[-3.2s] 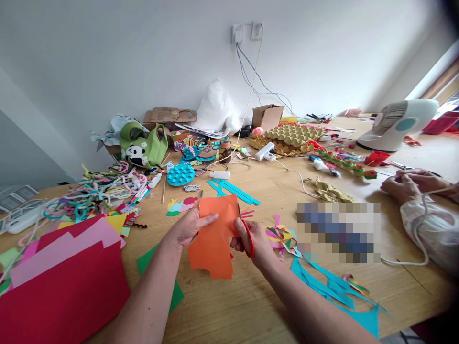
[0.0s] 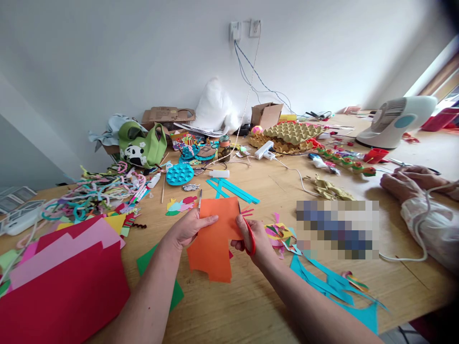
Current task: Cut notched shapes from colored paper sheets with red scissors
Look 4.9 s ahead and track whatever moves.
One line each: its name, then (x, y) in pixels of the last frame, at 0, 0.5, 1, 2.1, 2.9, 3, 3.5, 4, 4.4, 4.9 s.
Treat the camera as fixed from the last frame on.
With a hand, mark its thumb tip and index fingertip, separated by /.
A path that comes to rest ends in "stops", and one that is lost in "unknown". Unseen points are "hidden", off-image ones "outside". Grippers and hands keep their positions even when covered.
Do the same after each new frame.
orange paper sheet: (214, 238) (215, 238) (215, 239) (214, 240) (214, 241) (214, 241) (214, 241) (214, 241) (214, 232) (213, 226)
red scissors: (247, 231) (248, 231) (248, 231) (249, 231) (250, 231) (250, 231) (250, 230) (251, 231) (268, 218) (251, 223)
right hand: (234, 216)/(230, 233) (236, 215)/(229, 234) (235, 214)/(229, 231) (235, 215)/(238, 235) (239, 213)/(236, 235) (239, 213)/(236, 235) (239, 212)/(231, 230) (239, 214)/(239, 236) (274, 202)/(253, 211) (237, 214)/(236, 227)

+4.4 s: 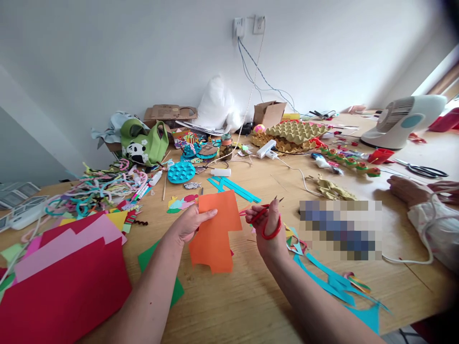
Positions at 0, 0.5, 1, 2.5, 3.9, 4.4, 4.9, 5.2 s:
orange paper sheet: (214, 230) (214, 224) (204, 215) (208, 216) stops
red scissors: (270, 217) (252, 222) (241, 233) stops
left hand: (218, 212)/(222, 209) (218, 217)/(221, 205) (204, 206)/(207, 196) (212, 208)/(213, 197) (212, 210)/(214, 196) (213, 210)/(215, 198) (213, 210)/(215, 201) (214, 211)/(215, 201)
right hand: (275, 201)/(255, 209) (238, 212)/(237, 225) (226, 223)/(226, 240) (228, 221)/(229, 241) stops

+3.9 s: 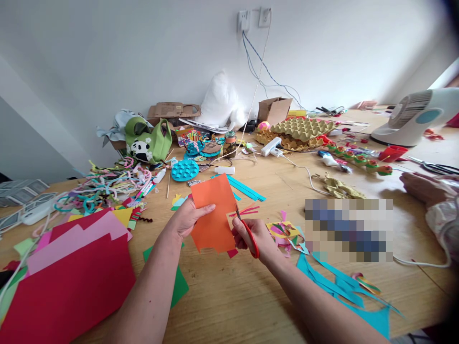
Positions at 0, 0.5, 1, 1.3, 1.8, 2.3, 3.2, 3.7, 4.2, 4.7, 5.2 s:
orange paper sheet: (214, 214) (214, 214) (214, 214) (214, 215) (214, 218) (214, 220) (216, 222) (217, 223) stops
left hand: (217, 208)/(218, 194) (217, 207)/(219, 196) (218, 208)/(219, 198) (218, 209)/(220, 199) (218, 210)/(220, 200) (219, 212)/(222, 199) (221, 214)/(224, 201) (224, 216)/(224, 202) (223, 215)/(224, 204) (225, 217)/(227, 208) (226, 217)/(227, 208)

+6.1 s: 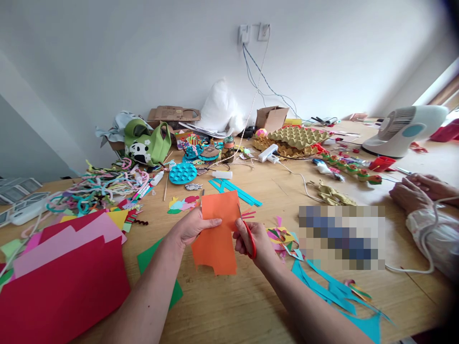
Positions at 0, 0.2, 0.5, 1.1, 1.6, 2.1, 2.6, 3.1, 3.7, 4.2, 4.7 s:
orange paper sheet: (217, 232) (217, 233) (218, 234) (219, 235) (219, 236) (219, 237) (219, 239) (219, 239) (219, 242) stops
left hand: (224, 223)/(226, 212) (224, 224)/(227, 213) (225, 225)/(228, 214) (226, 227)/(229, 215) (226, 228)/(229, 214) (226, 228)/(230, 214) (226, 229)/(230, 216) (226, 229)/(231, 218) (228, 231)/(232, 220) (228, 233)/(233, 221) (225, 233)/(228, 222)

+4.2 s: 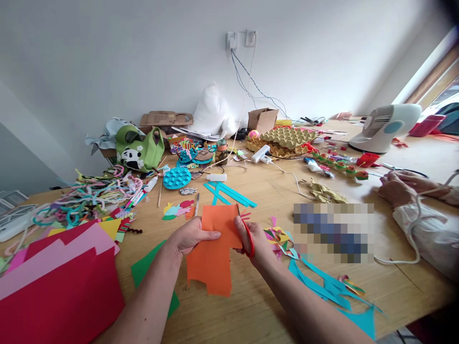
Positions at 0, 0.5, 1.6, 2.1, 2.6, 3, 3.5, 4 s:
orange paper sheet: (212, 248) (210, 248) (200, 286) stops
red scissors: (247, 235) (243, 234) (237, 211) (234, 208) (235, 217) (236, 224) (244, 219) (243, 217)
thin orange paper strip: hidden hidden hidden hidden (210, 203) (209, 212) (216, 214) (214, 205)
left hand: (222, 237)/(228, 225) (220, 237)/(223, 225) (208, 249)/(198, 254) (210, 243)/(199, 251) (216, 214)/(219, 213) (213, 209)/(213, 212) (208, 209)/(208, 210) (207, 203)/(207, 204)
right hand: (232, 217)/(236, 239) (234, 213)/(235, 238) (234, 209)/(237, 207) (234, 204)/(235, 207) (218, 218)/(223, 213) (216, 224)/(223, 220) (226, 217)/(231, 213) (225, 211)/(231, 212)

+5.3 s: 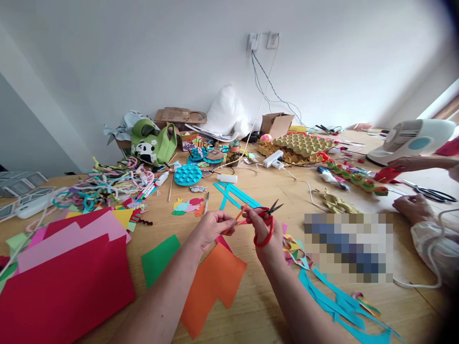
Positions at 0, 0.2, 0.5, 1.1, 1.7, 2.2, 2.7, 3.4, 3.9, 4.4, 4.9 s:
red scissors: (264, 223) (262, 224) (261, 224) (261, 223) (247, 229) (294, 217) (273, 228) (255, 250) (262, 242) (255, 252) (264, 245)
thin orange paper strip: (237, 218) (234, 227) (237, 234) (236, 218) (231, 207) (248, 215) (250, 220) stops
left hand: (239, 221)/(237, 224) (236, 224)/(236, 228) (241, 226)/(242, 232) (240, 223)/(237, 222) (234, 216)/(232, 217) (238, 220)/(240, 223) (238, 218)/(242, 218) (214, 233)/(219, 229) (237, 298)/(228, 278) (233, 298)/(228, 286) (240, 302)/(230, 270)
right hand: (250, 212)/(250, 214) (246, 216)/(248, 219) (244, 218)/(248, 219) (246, 213)/(247, 216) (231, 224)/(236, 226) (284, 204)/(282, 209) (264, 225)/(263, 226) (253, 246)/(246, 247) (259, 236)/(257, 241) (253, 246)/(248, 250) (259, 241)/(263, 251)

